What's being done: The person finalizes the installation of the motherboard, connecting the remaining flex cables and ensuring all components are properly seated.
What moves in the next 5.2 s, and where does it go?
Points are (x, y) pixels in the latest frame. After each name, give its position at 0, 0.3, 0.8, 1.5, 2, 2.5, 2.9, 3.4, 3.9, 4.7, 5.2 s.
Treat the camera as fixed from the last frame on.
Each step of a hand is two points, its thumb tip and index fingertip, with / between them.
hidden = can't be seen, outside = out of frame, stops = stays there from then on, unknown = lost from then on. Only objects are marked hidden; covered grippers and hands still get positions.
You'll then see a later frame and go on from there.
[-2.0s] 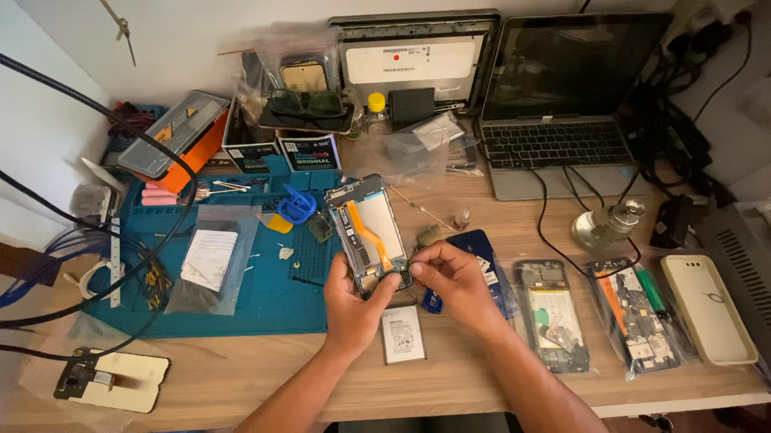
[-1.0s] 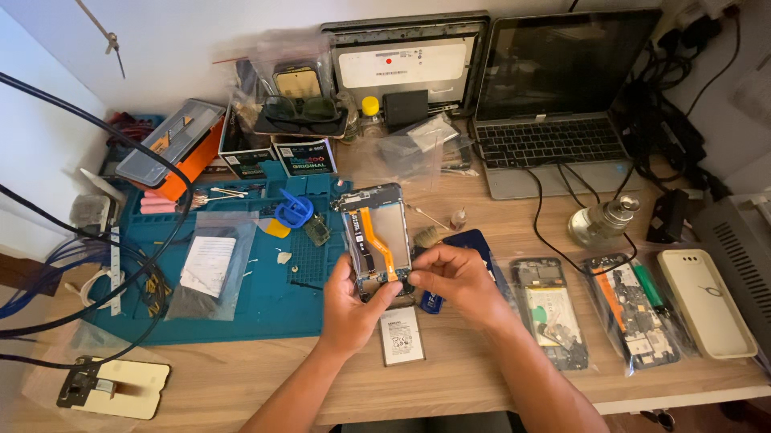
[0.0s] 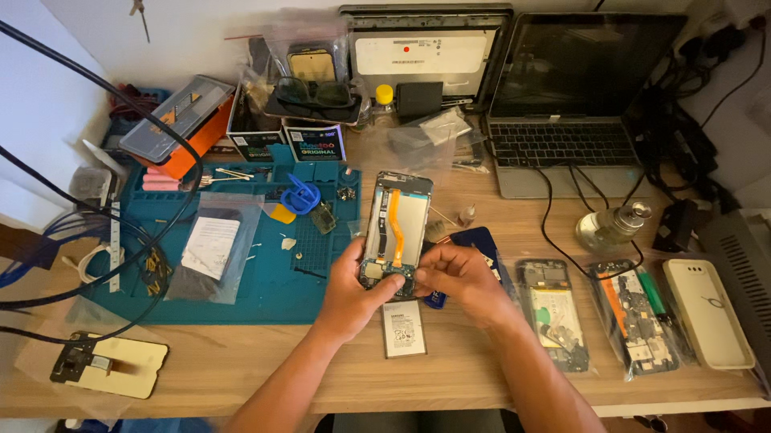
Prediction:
opened smartphone with orange flex cable: (395, 235) (397, 236) (401, 237) (398, 236) (404, 243) (425, 234) (419, 235) (422, 259) (404, 259) (387, 249) (382, 247)
left hand: (405, 278)/(393, 245) (404, 277)/(394, 246) (406, 281)/(398, 250) (408, 278)/(399, 247) (407, 288)/(399, 254) (389, 259)/(380, 232) (394, 268)/(387, 239) (390, 274)/(386, 238) (370, 250)/(363, 221) (389, 264)/(382, 229) (384, 259)/(376, 228)
right hand: (417, 275)/(416, 272) (414, 277)/(419, 270) (415, 277)/(420, 272) (416, 275)/(420, 274) (465, 232)/(452, 217) (454, 239)/(457, 220) (445, 242)/(452, 221) (467, 235)/(455, 213) (430, 256)/(425, 234) (413, 259)/(420, 240) (413, 276)/(411, 242)

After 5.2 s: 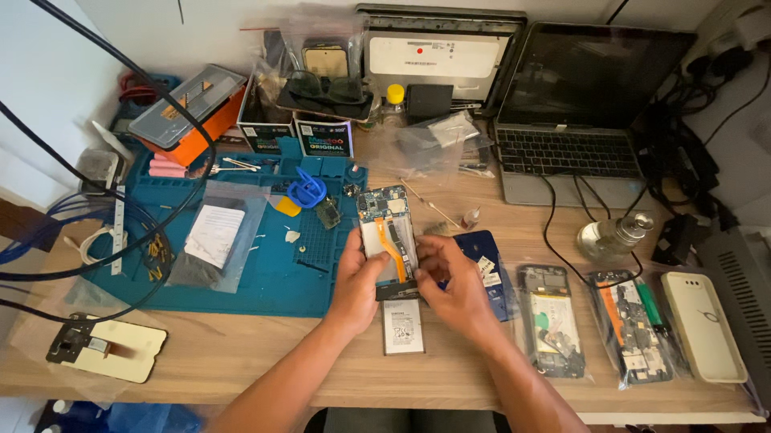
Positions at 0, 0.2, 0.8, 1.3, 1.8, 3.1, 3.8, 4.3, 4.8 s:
opened smartphone with orange flex cable: (389, 243) (389, 241) (387, 243) (394, 249) (408, 262) (421, 275) (429, 324) stops
left hand: (391, 255)/(384, 224) (388, 254)/(382, 226) (390, 256)/(381, 224) (396, 261)/(392, 227) (404, 270)/(408, 239) (414, 286)/(422, 253) (419, 288)/(421, 272) (415, 280)/(413, 273) (413, 275)/(413, 269)
right hand: (418, 273)/(418, 240) (419, 273)/(421, 241) (420, 263)/(421, 252) (426, 257)/(427, 257) (435, 253)/(434, 258) (447, 253)/(453, 256) (426, 294)/(427, 284) (424, 288)/(423, 276) (428, 279)/(421, 280)

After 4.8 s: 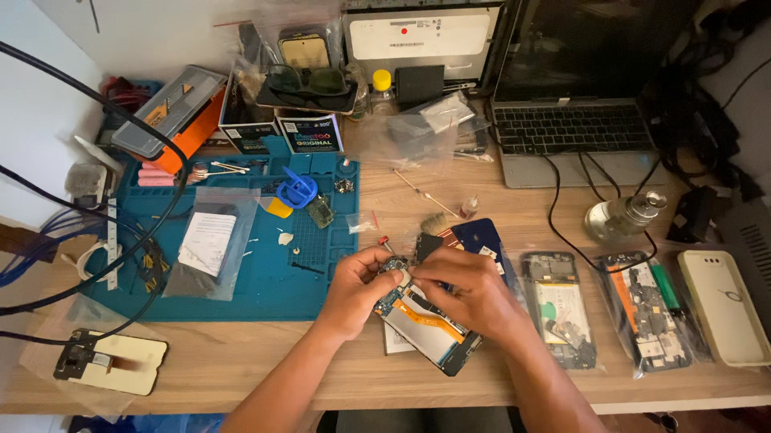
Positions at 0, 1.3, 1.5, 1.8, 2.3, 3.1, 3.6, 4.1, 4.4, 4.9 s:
right hand: (418, 279)/(410, 281) (410, 281)/(401, 278) (410, 282)/(407, 278) (409, 281)/(408, 278) (412, 284)/(411, 281) (417, 285)/(416, 284) (413, 285)/(412, 284) stops

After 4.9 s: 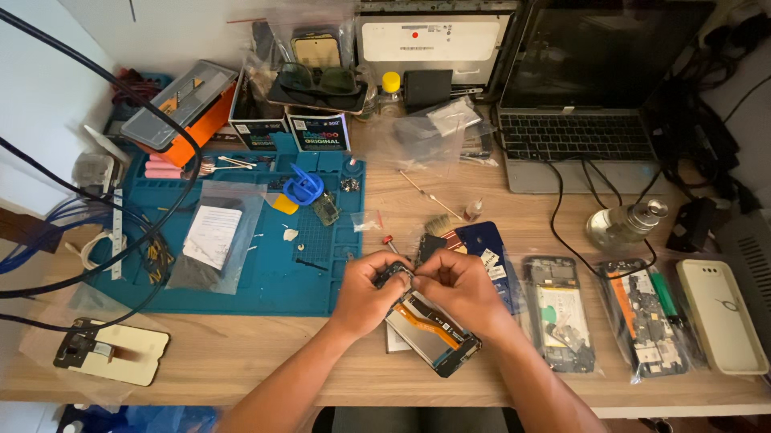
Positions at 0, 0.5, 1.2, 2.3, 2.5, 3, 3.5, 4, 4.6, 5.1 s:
opened smartphone with orange flex cable: (428, 324) (427, 323) (428, 322) (429, 323) (426, 323) (417, 312) (410, 305) (409, 302) (407, 299) (405, 297)
left hand: (405, 275)/(416, 268) (407, 276)/(416, 268) (407, 278)/(418, 271) (409, 279)/(420, 272) (408, 280)/(416, 274) (399, 272)/(407, 263) (393, 267)/(402, 257) (397, 271)/(404, 262) (397, 268)/(406, 257) (393, 269)/(403, 256)
right hand: (413, 285)/(413, 281) (415, 286)/(414, 280) (416, 286)/(414, 282) (417, 289)/(416, 284) (413, 291)/(412, 285) (415, 277)/(410, 271) (410, 281)/(396, 276) (413, 281)/(397, 271) stops

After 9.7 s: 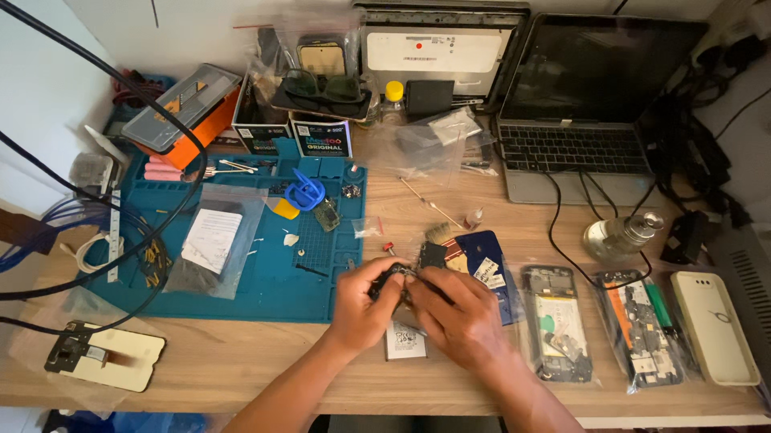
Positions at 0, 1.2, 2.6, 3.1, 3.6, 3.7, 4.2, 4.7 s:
opened smartphone with orange flex cable: (407, 306) (418, 320) (396, 313) (394, 315) (397, 315) (397, 315) stops
left hand: (400, 276)/(413, 264) (403, 278)/(414, 270) (430, 287)/(402, 242) (421, 293)/(402, 262) (427, 293)/(407, 264) (430, 293)/(408, 264) (423, 297)/(406, 269) (421, 292)/(405, 265)
right hand: (419, 289)/(412, 285) (425, 291)/(421, 280) (429, 290)/(428, 262) (431, 288)/(424, 266) (431, 288)/(426, 269) (431, 288)/(429, 269) (426, 292)/(426, 277) (426, 293)/(423, 274)

